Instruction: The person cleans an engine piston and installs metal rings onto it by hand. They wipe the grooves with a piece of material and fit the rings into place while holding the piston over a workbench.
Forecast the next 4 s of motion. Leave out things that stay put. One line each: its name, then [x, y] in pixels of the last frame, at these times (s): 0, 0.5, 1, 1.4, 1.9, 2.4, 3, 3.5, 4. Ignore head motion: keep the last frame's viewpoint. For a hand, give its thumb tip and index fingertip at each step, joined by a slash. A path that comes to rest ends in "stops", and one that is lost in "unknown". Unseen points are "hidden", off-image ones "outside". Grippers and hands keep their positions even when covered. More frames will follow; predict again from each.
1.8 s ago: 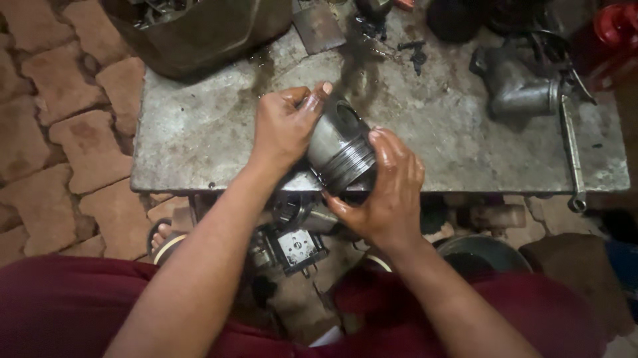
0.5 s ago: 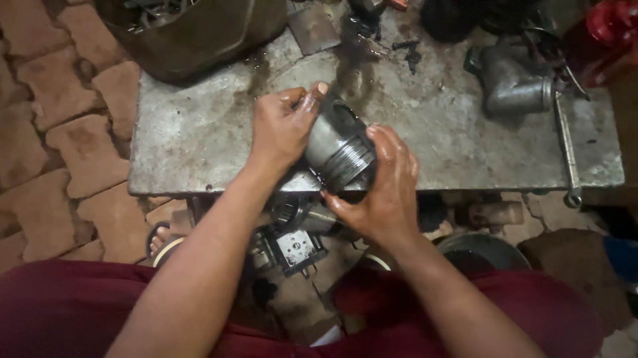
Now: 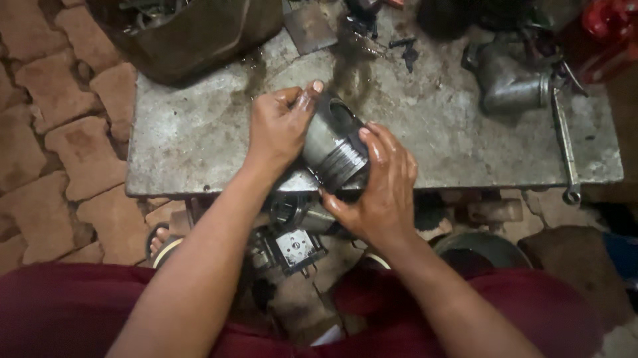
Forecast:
small dark sandpaper strip: [357, 139] [359, 143] [359, 136] [343, 154] hidden hidden [342, 163] hidden hidden
left hand: [316, 87]/[307, 120] [318, 89]/[308, 121] [312, 90]/[300, 123] [325, 91]/[306, 117] [323, 95]/[305, 120] [320, 96]/[304, 120] [323, 96]/[306, 118] [318, 98]/[302, 120] [317, 101]/[303, 121]
right hand: [327, 193]/[363, 135] [327, 192]/[368, 132] [321, 193]/[373, 126] [321, 197]/[353, 140] [327, 197]/[373, 136] [322, 201]/[374, 131] [326, 193]/[344, 160] [321, 198]/[363, 141] [324, 198]/[369, 138]

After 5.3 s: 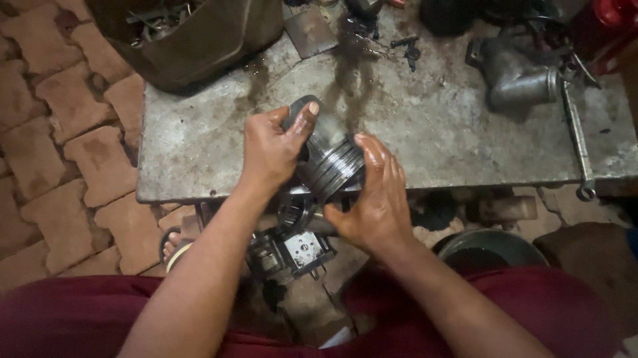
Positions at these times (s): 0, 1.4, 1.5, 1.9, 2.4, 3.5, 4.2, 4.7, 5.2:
small dark sandpaper strip: hidden [344, 150] [335, 163] [333, 158] [336, 157] hidden [329, 159] [330, 160] [347, 149]
left hand: [315, 106]/[293, 141] [305, 109]/[293, 137] [304, 110]/[292, 138] [302, 103]/[294, 123] [300, 97]/[293, 122] [298, 100]/[289, 125] [296, 99]/[290, 123] [296, 100]/[289, 123] [305, 101]/[301, 126]
right hand: [328, 203]/[358, 136] [304, 222]/[348, 148] [307, 220]/[345, 153] [300, 222]/[334, 157] [305, 218]/[343, 151] [307, 213]/[346, 145] [306, 218]/[331, 156] [308, 214]/[336, 153] [319, 199]/[349, 141]

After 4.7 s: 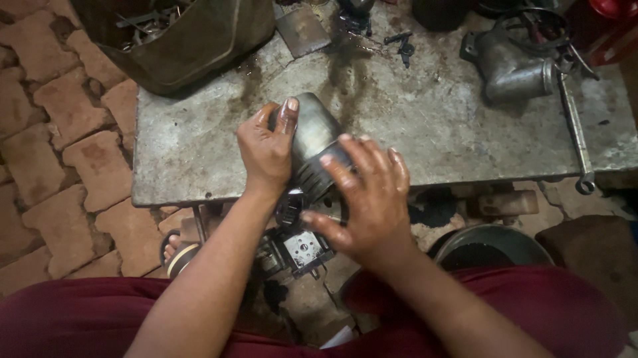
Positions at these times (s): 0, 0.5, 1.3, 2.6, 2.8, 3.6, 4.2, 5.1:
small dark sandpaper strip: [327, 161] [344, 151] hidden [328, 161] [353, 142] [354, 139] [330, 157] [357, 137]
left hand: [293, 102]/[287, 125] [302, 103]/[299, 128] [305, 93]/[292, 124] [299, 96]/[291, 124] [298, 96]/[288, 125] [295, 97]/[287, 127] [302, 90]/[284, 127] [302, 91]/[286, 127]
right hand: [306, 215]/[333, 154] [317, 200]/[345, 142] [309, 207]/[351, 135] [312, 202]/[335, 151] [309, 204]/[362, 133] [311, 204]/[363, 132] [313, 198]/[332, 149] [315, 200]/[368, 129]

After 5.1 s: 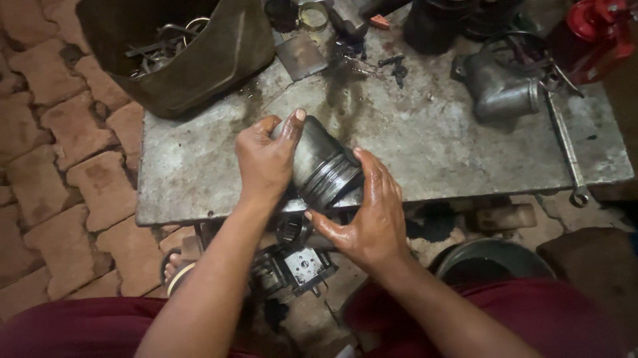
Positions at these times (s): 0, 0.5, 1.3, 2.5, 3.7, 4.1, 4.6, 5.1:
grooved metal engine piston: [319, 161] [316, 161] [307, 172] [308, 167] [309, 161] stops
small dark sandpaper strip: [351, 156] [339, 164] [320, 177] [318, 209] [401, 159] stops
dark green rag: [433, 222] [433, 222] [433, 222] [433, 222] [433, 222] [433, 222] [413, 217] [430, 213]
left hand: [299, 115]/[284, 148] [297, 117]/[288, 142] [302, 120]/[289, 140] [298, 114]/[284, 135] stops
right hand: [312, 216]/[361, 148] [311, 215]/[312, 187] [315, 221]/[327, 169] [326, 217]/[325, 200] [385, 249]/[396, 226] [395, 216]/[403, 216] [430, 199]/[419, 200] [443, 184]/[427, 179]

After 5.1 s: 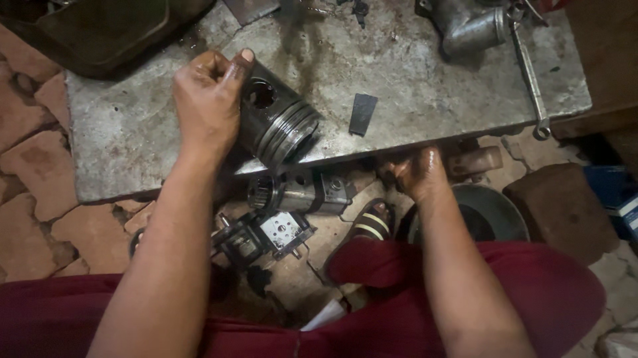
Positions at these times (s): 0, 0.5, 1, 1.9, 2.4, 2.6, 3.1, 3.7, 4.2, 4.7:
dark green rag: [399, 161] [415, 164] [389, 171] [181, 98] [295, 67] [243, 125] [209, 257] [297, 159] hidden [313, 115]
left hand: [246, 56]/[232, 86] [246, 52]/[234, 82] [249, 49]/[240, 77] [256, 54]/[248, 86] [255, 56]/[245, 90] [252, 59]/[244, 91] [252, 62]/[242, 94] [251, 59]/[244, 89] [208, 52]/[217, 63] [224, 55]/[228, 74]
right hand: [417, 137]/[400, 133] [404, 172]/[413, 166] [387, 172]/[396, 171] [294, 158]/[293, 82] [326, 138]/[318, 87] [317, 165]/[308, 101] [327, 193]/[289, 169] [276, 215]/[252, 193] [359, 134]/[368, 95] [313, 166]/[320, 124]

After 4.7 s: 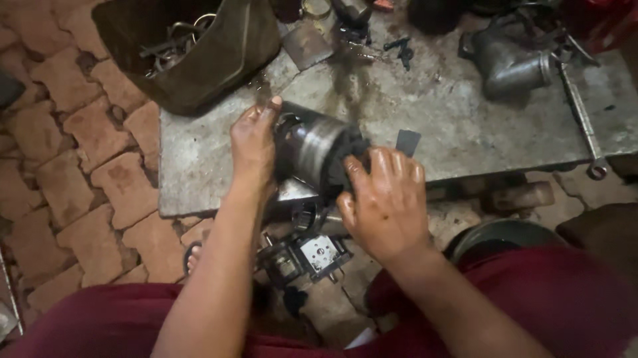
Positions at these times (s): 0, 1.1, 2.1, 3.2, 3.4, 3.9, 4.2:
grooved metal engine piston: [312, 147] [308, 152] [310, 167] [292, 154] [292, 151] [311, 156] [310, 159]
dark green rag: [349, 164] [335, 194] [331, 218] [348, 193] [338, 194] [332, 172] [327, 186]
left hand: [276, 103]/[278, 118] [268, 106]/[269, 126] [278, 112]/[270, 145] [250, 101]/[259, 113] [250, 102]/[258, 110] [279, 106]/[275, 138] [277, 108]/[273, 139]
right hand: [345, 198]/[353, 161] [350, 199]/[344, 182] [335, 222]/[327, 198] [350, 216]/[356, 172] [349, 206]/[344, 174] [346, 195]/[332, 160] [326, 238]/[311, 219]

